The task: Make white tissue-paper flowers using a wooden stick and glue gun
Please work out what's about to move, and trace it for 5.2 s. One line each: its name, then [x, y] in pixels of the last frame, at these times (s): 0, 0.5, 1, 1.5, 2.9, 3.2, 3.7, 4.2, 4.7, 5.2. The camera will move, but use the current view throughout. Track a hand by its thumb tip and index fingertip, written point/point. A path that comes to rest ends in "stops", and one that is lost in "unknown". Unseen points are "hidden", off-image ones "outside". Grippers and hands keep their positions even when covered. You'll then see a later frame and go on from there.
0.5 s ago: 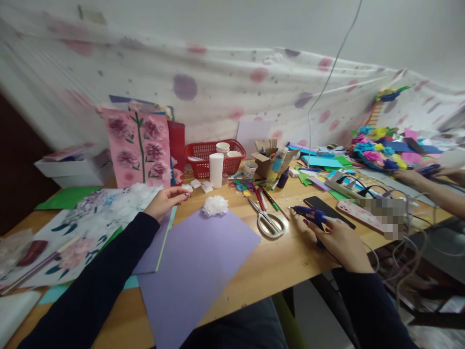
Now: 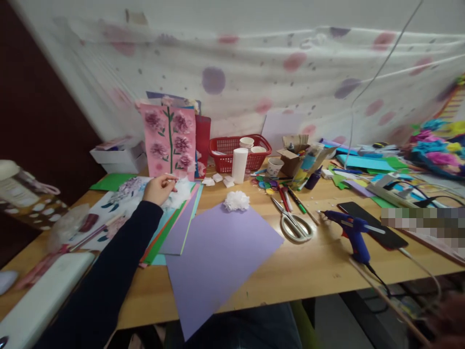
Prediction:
wooden stick: hidden hidden [261, 195] [262, 201] [265, 203] [265, 203] [269, 201] [263, 204] stops
small white tissue-paper piece: hidden hidden [207, 191] [234, 205] [237, 210] [237, 208] [238, 199] hidden hidden hidden
left hand: [175, 182]/[177, 180] [176, 191]/[177, 190] [207, 186]/[204, 185] [234, 205]/[236, 203] [237, 210]/[241, 203] [240, 211]/[243, 202] [234, 203]/[236, 195] [232, 202]/[233, 193] [234, 204]/[238, 191] [234, 203]/[238, 191]

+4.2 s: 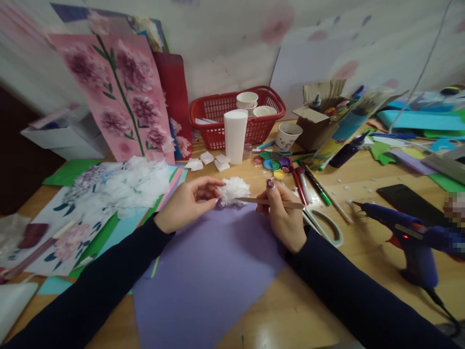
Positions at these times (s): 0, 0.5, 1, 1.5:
left hand: [220, 201]/[223, 185] [226, 199]/[232, 180] stops
right hand: [268, 183]/[261, 203] [270, 181]/[261, 201] [273, 187]/[262, 207] [260, 189]/[255, 207]

